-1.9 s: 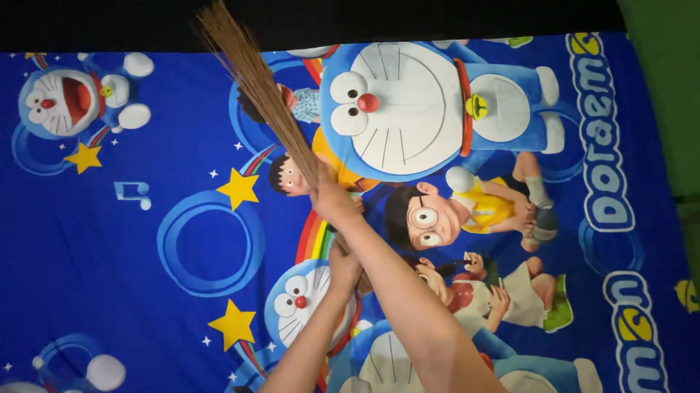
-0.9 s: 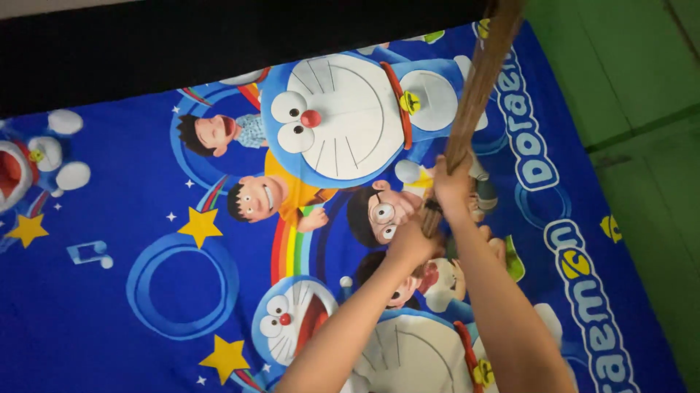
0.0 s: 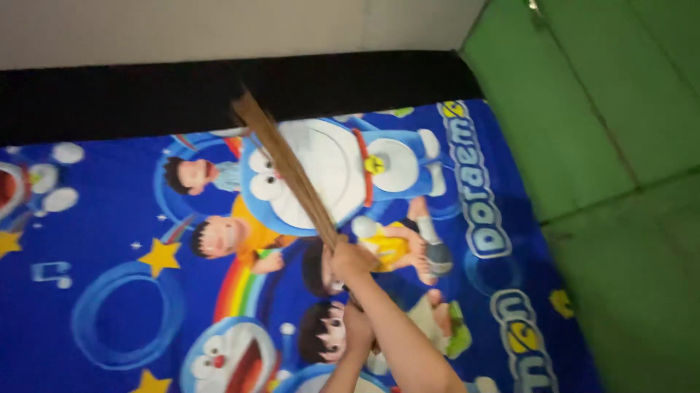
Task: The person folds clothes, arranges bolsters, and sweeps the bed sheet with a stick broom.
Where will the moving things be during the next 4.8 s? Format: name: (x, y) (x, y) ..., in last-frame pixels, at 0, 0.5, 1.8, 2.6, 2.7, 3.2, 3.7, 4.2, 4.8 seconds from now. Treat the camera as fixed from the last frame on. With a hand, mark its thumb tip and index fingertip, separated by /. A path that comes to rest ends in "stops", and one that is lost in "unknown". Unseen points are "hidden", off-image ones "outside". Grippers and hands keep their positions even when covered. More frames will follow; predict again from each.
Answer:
brown stick broom: (312, 205) (484, 222) (546, 243) (251, 260) (262, 245) (351, 154) (145, 266) (170, 173) (109, 175)
left hand: (382, 297)/(369, 295) (517, 325)/(493, 316) (410, 294)/(394, 268) (215, 300)/(189, 286) (216, 300)/(188, 286) (215, 299)/(190, 282) (126, 305)/(100, 298) (103, 296)/(69, 283) (97, 289)/(64, 274)
right hand: (327, 247)/(346, 245) (477, 247)/(486, 253) (540, 263)/(560, 269) (301, 270)/(313, 255) (311, 257)/(321, 246) (359, 176)/(377, 174) (208, 259)/(218, 240) (204, 189)/(211, 171) (154, 196)/(176, 181)

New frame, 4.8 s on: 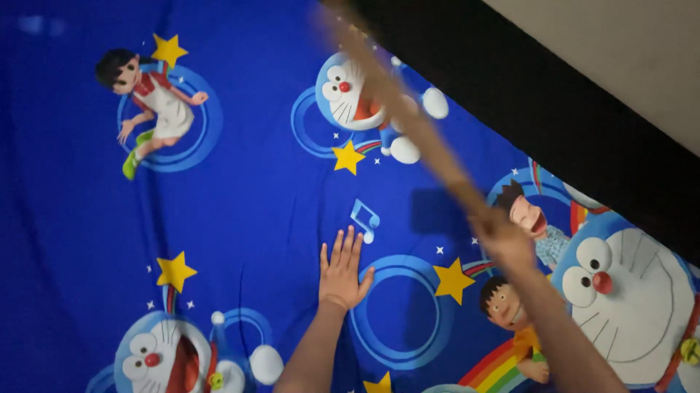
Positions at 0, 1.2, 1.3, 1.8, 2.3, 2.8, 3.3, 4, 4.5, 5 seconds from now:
brown stick broom: (437, 158) (487, 57) (452, 68) (386, 125) (422, 80) (251, 157) (373, 58) (295, 157) (335, 32) (331, 68)
left hand: (372, 268)/(358, 233) (379, 237)/(345, 211) (380, 237)/(346, 210) (375, 241)/(341, 212) (354, 235)/(329, 212) (226, 186)/(190, 173) (212, 189)/(179, 179) (222, 190)/(191, 182) (232, 195)/(196, 191) (295, 179)/(254, 171)
right hand: (473, 222)/(492, 215) (500, 94)/(525, 97) (478, 114)/(503, 112) (435, 150)/(456, 150) (438, 130)/(467, 127) (314, 189)/(324, 170) (397, 93)/(419, 81) (340, 170)/(353, 152) (358, 67)/(382, 63) (375, 81)/(391, 66)

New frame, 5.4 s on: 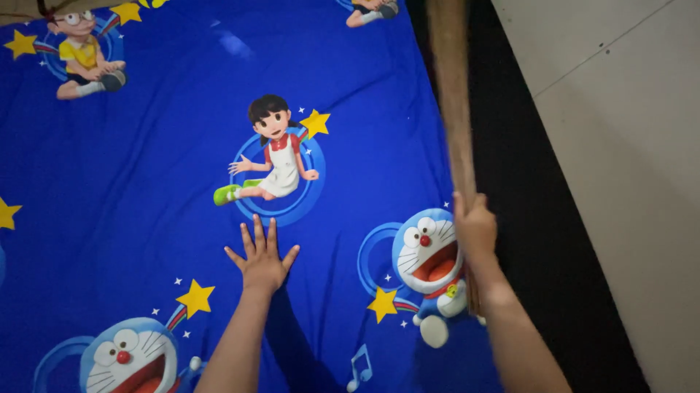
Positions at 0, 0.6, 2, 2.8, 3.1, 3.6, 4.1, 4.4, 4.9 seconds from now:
brown stick broom: (458, 142) (461, 163) (336, 137) (277, 113) (404, 98) (258, 122) (417, 139) (442, 209) (431, 327)
left hand: (298, 248)/(270, 218) (294, 244)/(267, 216) (185, 144)/(165, 121) (185, 137)/(162, 112) (186, 138)/(164, 114) (187, 137)/(165, 113) (183, 141)/(162, 116) (186, 146)/(164, 121) (293, 258)/(294, 226)
right hand: (458, 194)/(473, 204) (453, 205)/(472, 215) (346, 166)/(363, 176) (305, 148)/(321, 147) (401, 126)/(423, 138) (290, 157)/(309, 149) (407, 165)/(426, 179) (384, 251)/(393, 260) (385, 314)/(372, 312)

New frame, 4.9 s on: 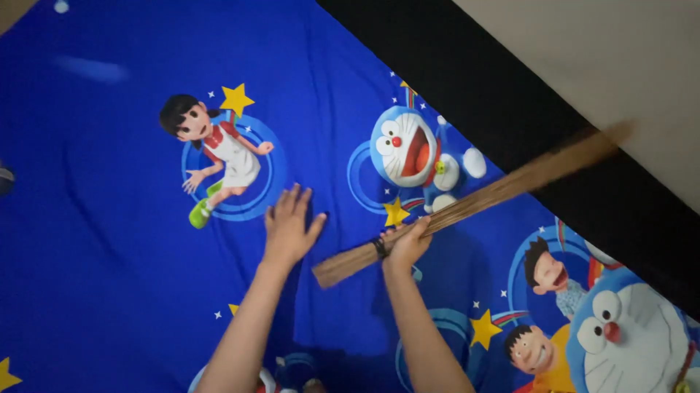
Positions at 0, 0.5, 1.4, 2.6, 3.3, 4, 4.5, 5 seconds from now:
brown stick broom: (472, 204) (307, 141) (246, 90) (272, 63) (163, 106) (274, 69) (168, 130) (405, 150)
left hand: (322, 217)/(306, 189) (184, 212)/(170, 195) (189, 209)/(162, 189) (189, 208)/(165, 186) (190, 205)/(164, 183) (191, 202)/(164, 180) (193, 204)/(167, 182) (220, 213)/(191, 197)
right hand: (428, 217)/(415, 222) (301, 170)/(303, 179) (246, 113)/(253, 130) (269, 99)/(277, 112) (173, 120)/(190, 133) (263, 93)/(268, 111) (174, 158)/(186, 159) (403, 218)/(413, 205)

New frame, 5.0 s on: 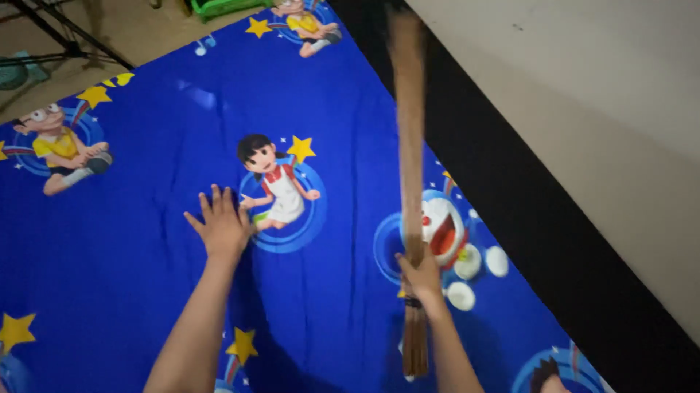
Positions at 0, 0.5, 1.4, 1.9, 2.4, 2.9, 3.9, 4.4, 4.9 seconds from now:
brown stick broom: (411, 196) (479, 250) (454, 220) (293, 194) (283, 171) (273, 147) (319, 73) (224, 62) (205, 109)
left hand: (242, 208)/(224, 188) (341, 254)/(318, 226) (325, 271)/(313, 239) (175, 276)/(162, 240) (173, 274)/(161, 236) (169, 272)/(158, 232) (81, 245)/(43, 215) outside outside
right hand: (396, 255)/(408, 246) (461, 280)/(467, 286) (434, 243)/(436, 244) (274, 226)/(284, 225) (270, 217)/(284, 217) (259, 175)/(262, 177) (309, 175)/(328, 166) (220, 184)/(242, 171) (144, 246)/(177, 245)

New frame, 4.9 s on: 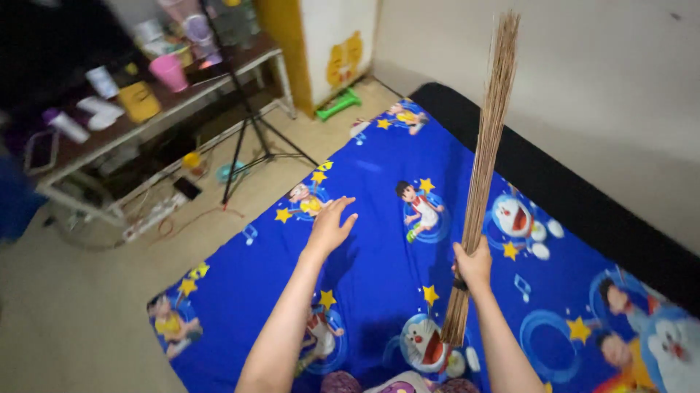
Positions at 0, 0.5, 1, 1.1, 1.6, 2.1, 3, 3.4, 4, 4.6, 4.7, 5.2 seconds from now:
brown stick broom: (480, 183) (509, 287) (536, 325) (537, 333) (543, 337) (495, 306) (428, 336) (392, 320) (355, 317) (347, 336) (343, 336) (335, 327)
left hand: (355, 216)/(351, 197) (391, 241)/(395, 225) (415, 285)/(416, 266) (411, 298)/(412, 276) (389, 335)/(382, 309) (357, 289)/(352, 267) (274, 307)/(277, 280) (253, 294)/(264, 276) (239, 330)/(266, 288) (244, 327)/(259, 294) (238, 311)/(244, 287) (155, 314)/(146, 300)
right hand: (455, 243)/(466, 241) (471, 331)/(483, 334) (500, 371)/(516, 370) (507, 384)/(522, 380) outside/(535, 385) (479, 358)/(492, 349) (395, 376)/(410, 377) (368, 351)/(382, 350) (340, 355)/(355, 349) (336, 360)/(352, 359) (333, 362)/(350, 359) (328, 353)/(340, 355)

